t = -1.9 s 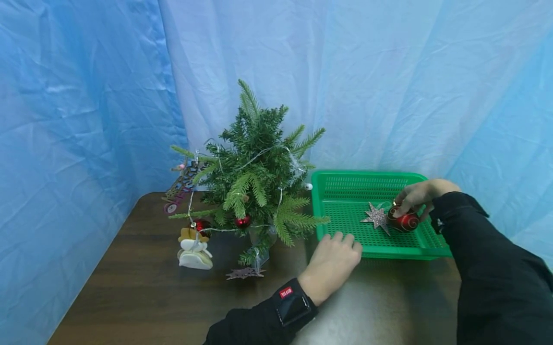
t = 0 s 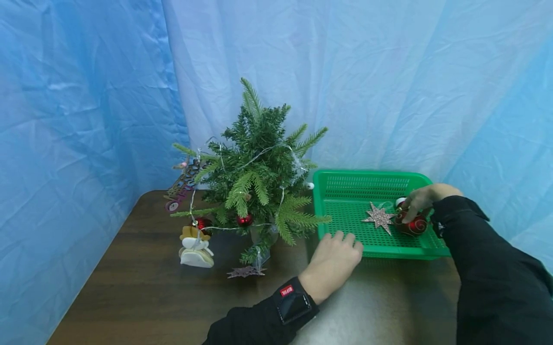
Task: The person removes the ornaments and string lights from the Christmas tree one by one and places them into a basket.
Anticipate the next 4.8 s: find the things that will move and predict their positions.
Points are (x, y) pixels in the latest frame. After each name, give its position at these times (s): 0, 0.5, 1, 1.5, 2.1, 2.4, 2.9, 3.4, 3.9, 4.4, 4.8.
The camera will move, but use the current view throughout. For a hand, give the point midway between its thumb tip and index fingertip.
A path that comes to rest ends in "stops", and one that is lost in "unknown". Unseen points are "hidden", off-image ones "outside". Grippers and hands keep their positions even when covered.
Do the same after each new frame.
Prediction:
large red bauble with gold swirls: (414, 224) (411, 222) (401, 216) stops
left hand: (349, 250) (348, 250) (353, 249) (338, 243) (256, 234) (217, 219) (218, 213) (214, 209) (230, 203) (236, 210) (234, 211)
right hand: (399, 214) (398, 210) (383, 198) (365, 191) (346, 200) (325, 213) (266, 222) (242, 219) (240, 221) (241, 226) (242, 228)

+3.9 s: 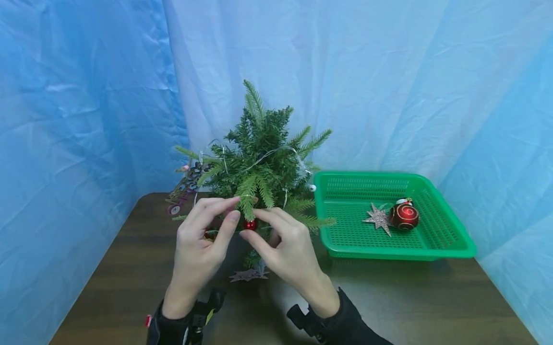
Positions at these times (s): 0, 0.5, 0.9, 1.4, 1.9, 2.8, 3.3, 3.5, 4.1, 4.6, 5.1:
small red bauble: (251, 225) (253, 227) (253, 229) (256, 230) (269, 231) (288, 227) (294, 227) (310, 223) (362, 187) (344, 189) hidden
left hand: (235, 206) (241, 214) (239, 214) (240, 220) (247, 226) (256, 235) (264, 237) (276, 240) (334, 258) (347, 259) (341, 255)
right hand: (244, 224) (246, 229) (246, 231) (249, 232) (261, 233) (281, 230) (287, 230) (303, 226) (353, 192) (336, 193) (332, 196)

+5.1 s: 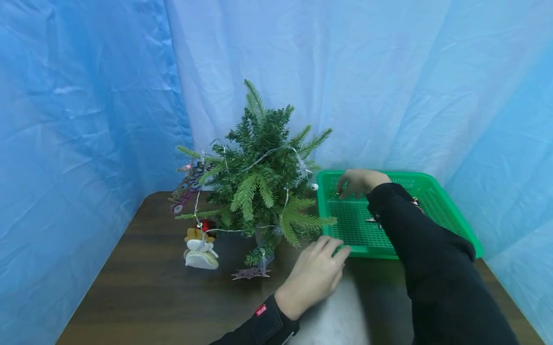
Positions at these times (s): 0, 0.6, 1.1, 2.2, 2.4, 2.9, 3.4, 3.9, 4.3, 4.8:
left hand: (342, 254) (345, 257) (344, 257) (344, 260) (333, 267) (283, 256) (263, 256) (256, 246) stops
right hand: (335, 196) (333, 203) (328, 204) (332, 194) (334, 190) (337, 204) (324, 250) (289, 273) (271, 272) (266, 274)

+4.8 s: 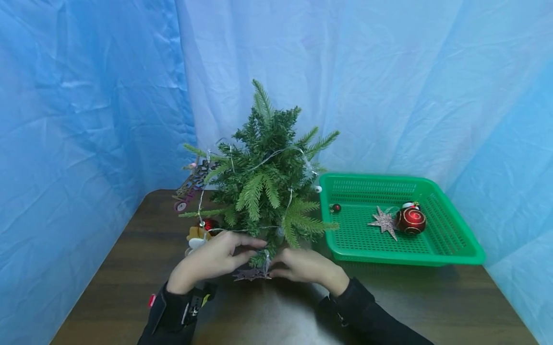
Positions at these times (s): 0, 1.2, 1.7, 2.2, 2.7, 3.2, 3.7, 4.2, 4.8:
glittery openwork star with ribbon: (252, 274) (256, 278) (257, 277) (259, 276) (258, 276) (260, 281) (269, 288) (274, 292) (279, 290)
left hand: (258, 248) (258, 252) (259, 251) (257, 251) (256, 250) (255, 250) (251, 253) (249, 258) (245, 264)
right hand: (267, 275) (271, 271) (273, 268) (274, 266) (275, 267) (276, 270) (284, 276) (288, 279) (293, 279)

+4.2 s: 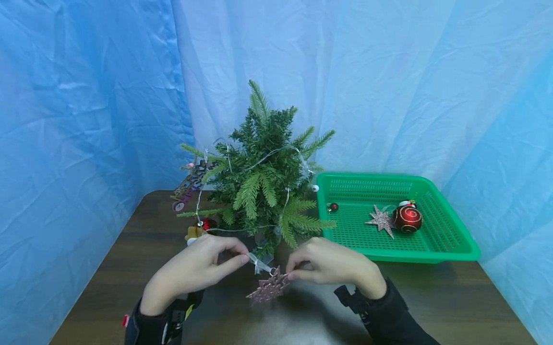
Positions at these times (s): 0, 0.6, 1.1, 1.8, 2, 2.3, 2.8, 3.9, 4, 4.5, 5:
glittery openwork star with ribbon: (270, 287) (275, 285) (297, 282) (348, 240) (369, 234) (392, 219) (378, 192) (357, 211) (357, 213) (355, 216) (353, 217)
left hand: (246, 257) (243, 263) (260, 261) (305, 251) (318, 249) (334, 248) (349, 258) (344, 260) stops
right hand: (286, 277) (291, 277) (315, 272) (364, 240) (375, 230) (392, 219) (380, 187) (361, 203) (361, 204) (359, 206) (358, 212)

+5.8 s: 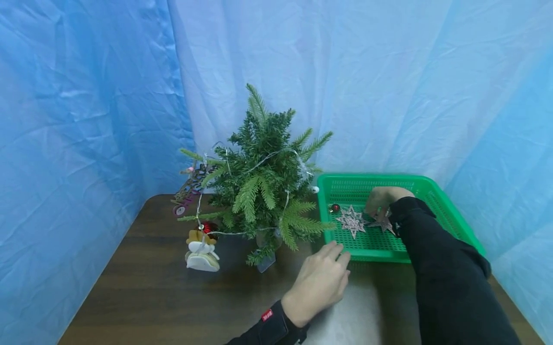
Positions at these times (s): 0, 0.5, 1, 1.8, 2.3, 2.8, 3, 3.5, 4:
white and gold angel ornament: (202, 252) (202, 252) (202, 252) (202, 252) (202, 252) (202, 252) (202, 252) (202, 252) (195, 262)
left hand: (346, 263) (351, 273) (349, 298) (220, 244) (181, 213) (184, 216) (186, 216) (191, 218) (194, 217)
right hand: (361, 211) (356, 204) (351, 199) (343, 231) (304, 256) (248, 284) (229, 284) (212, 270) (206, 271)

